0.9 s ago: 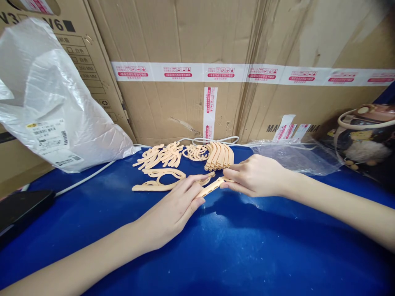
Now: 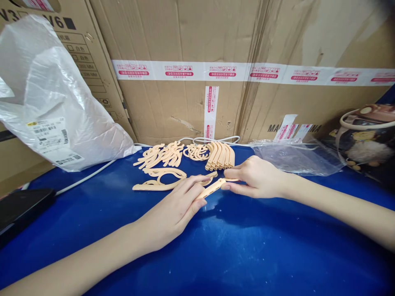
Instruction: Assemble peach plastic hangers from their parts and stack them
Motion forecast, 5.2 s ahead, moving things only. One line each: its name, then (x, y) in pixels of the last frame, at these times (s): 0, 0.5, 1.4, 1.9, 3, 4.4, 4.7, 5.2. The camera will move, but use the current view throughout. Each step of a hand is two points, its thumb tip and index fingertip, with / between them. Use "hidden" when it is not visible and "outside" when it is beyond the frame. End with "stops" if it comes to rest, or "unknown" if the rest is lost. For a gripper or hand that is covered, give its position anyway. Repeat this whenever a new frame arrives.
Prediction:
peach folding plastic hanger: (212, 187) (214, 189) (211, 221) (210, 225) (222, 214) (199, 182) (200, 183) (200, 185)
left hand: (205, 198)/(210, 206) (207, 200)/(216, 201) (206, 200)/(212, 194) (208, 206)/(213, 196) (197, 214)/(223, 200) (193, 192)/(196, 165) (187, 190)/(195, 166) (195, 199)/(198, 167)
right hand: (223, 187)/(232, 185) (225, 190)/(235, 185) (250, 234)/(246, 248) (241, 254)/(232, 234) (230, 188)/(226, 200) (216, 178)/(221, 182) stops

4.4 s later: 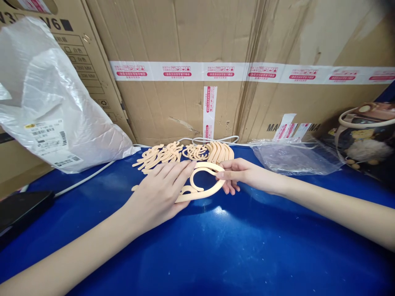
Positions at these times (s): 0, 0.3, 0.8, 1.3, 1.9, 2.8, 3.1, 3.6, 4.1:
peach folding plastic hanger: (197, 183) (199, 183) (198, 186) (196, 182) (191, 181) (164, 178) (164, 178) (164, 178) (160, 178)
left hand: (191, 193)/(195, 165) (186, 190)/(193, 167) (194, 199)/(197, 167) (193, 195)/(196, 162) (187, 194)/(192, 162) (158, 186)/(171, 165) (157, 186)/(169, 164) (156, 190)/(167, 162) (135, 188)/(150, 157)
right hand: (214, 178)/(220, 182) (215, 177)/(222, 182) (214, 176)/(222, 183) (214, 175)/(219, 183) (215, 169)/(214, 187) (213, 199)/(208, 196) stops

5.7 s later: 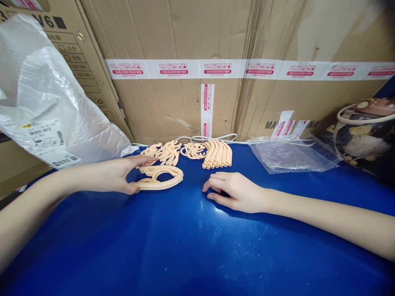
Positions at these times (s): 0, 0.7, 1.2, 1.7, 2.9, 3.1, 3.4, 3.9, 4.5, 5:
left hand: (139, 183)/(156, 158) (142, 185)/(153, 157) (142, 185)/(154, 158) (142, 186)/(153, 158) (142, 186)/(153, 157) (142, 186)/(153, 157) (142, 186)/(153, 157) (140, 186)/(154, 158) (134, 189)/(150, 159) (133, 171)/(136, 169)

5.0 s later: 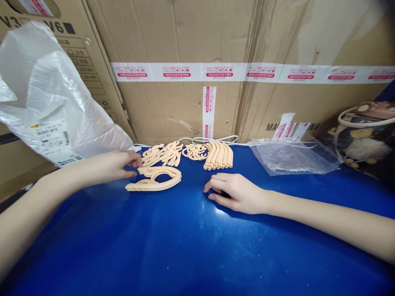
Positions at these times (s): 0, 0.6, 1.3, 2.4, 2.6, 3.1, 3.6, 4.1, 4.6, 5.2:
curved peach hanger arm: hidden hidden hidden (229, 155) (230, 154) (234, 151) (217, 173) (217, 198) (219, 209) (217, 208)
curved peach hanger arm: hidden hidden hidden (231, 152) (234, 153) (237, 149) (216, 165) (217, 193) (220, 200) (217, 203)
left hand: (135, 171)/(139, 169) (139, 170)/(139, 173) (135, 152)/(142, 151) (205, 216)/(216, 204) (205, 216)/(216, 205) (204, 217)/(217, 205) (191, 185)/(192, 158) (194, 198)/(199, 195) (196, 193)/(200, 196) (194, 206)/(196, 207)
right hand: (211, 197)/(206, 195) (211, 197)/(207, 195) (210, 199)/(206, 197) (225, 151)/(233, 150) (228, 152)/(233, 150) (233, 148)/(235, 145) (216, 176)/(221, 166) (220, 203)/(206, 189) (216, 200)/(213, 194) (217, 219)/(228, 205)

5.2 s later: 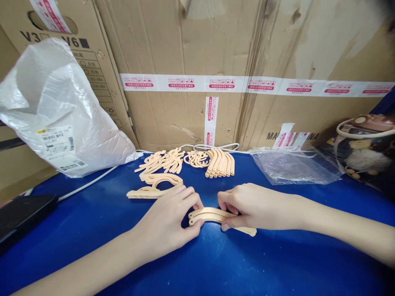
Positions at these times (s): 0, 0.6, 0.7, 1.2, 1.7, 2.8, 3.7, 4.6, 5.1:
curved peach hanger arm: (220, 219) (223, 230) stops
curved peach hanger arm: (220, 213) (221, 221) stops
peach plastic hanger hook: hidden hidden hidden (193, 156) (195, 147) (190, 194) (194, 200) (197, 202) (199, 193)
peach hanger centre connector: hidden hidden hidden hidden (147, 164) (156, 143) (209, 179) (226, 189) (225, 188)
left hand: (197, 217)/(199, 217) (203, 229)/(198, 226) (202, 230)/(197, 226) (163, 155)/(156, 158) (155, 167)/(147, 164) (156, 148)/(148, 152) (205, 181)/(202, 185) (203, 206)/(202, 205) (203, 204)/(201, 208)
right hand: (221, 231)/(231, 216) (197, 167)/(200, 163) (195, 168)/(199, 164) (193, 162)/(195, 162) (198, 144)/(200, 148) (188, 213)/(195, 208) (215, 179)/(212, 178) (228, 191)/(234, 188) (229, 193)/(233, 187)

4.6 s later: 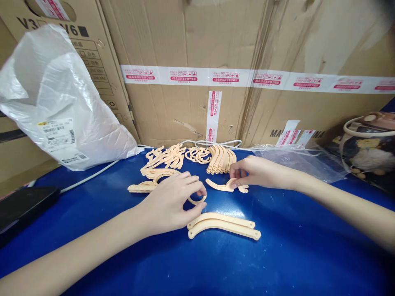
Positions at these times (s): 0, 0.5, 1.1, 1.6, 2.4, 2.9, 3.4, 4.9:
curved peach hanger arm: (223, 226) (223, 226) (223, 226) (223, 226) (223, 226) (223, 226) (225, 228) (193, 178)
peach plastic hanger hook: (198, 197) (200, 189) (201, 191) (204, 185) (207, 182) (213, 175) (226, 179) (231, 182)
peach hanger centre connector: (227, 186) (227, 184) (227, 184) (226, 184) (214, 184) stops
left hand: (204, 202)/(202, 201) (204, 200)/(202, 203) (199, 197)/(194, 201) (194, 191)/(196, 197) (195, 195)/(197, 203) (190, 177)/(196, 174) (214, 239)/(198, 235) (201, 181)/(198, 196)
right hand: (230, 188)/(236, 185) (230, 189)/(235, 183) (231, 187)/(231, 178) (225, 179)/(224, 177) (218, 186)/(216, 178) (211, 190)/(219, 193) (218, 194)/(222, 202) (227, 197)/(225, 197)

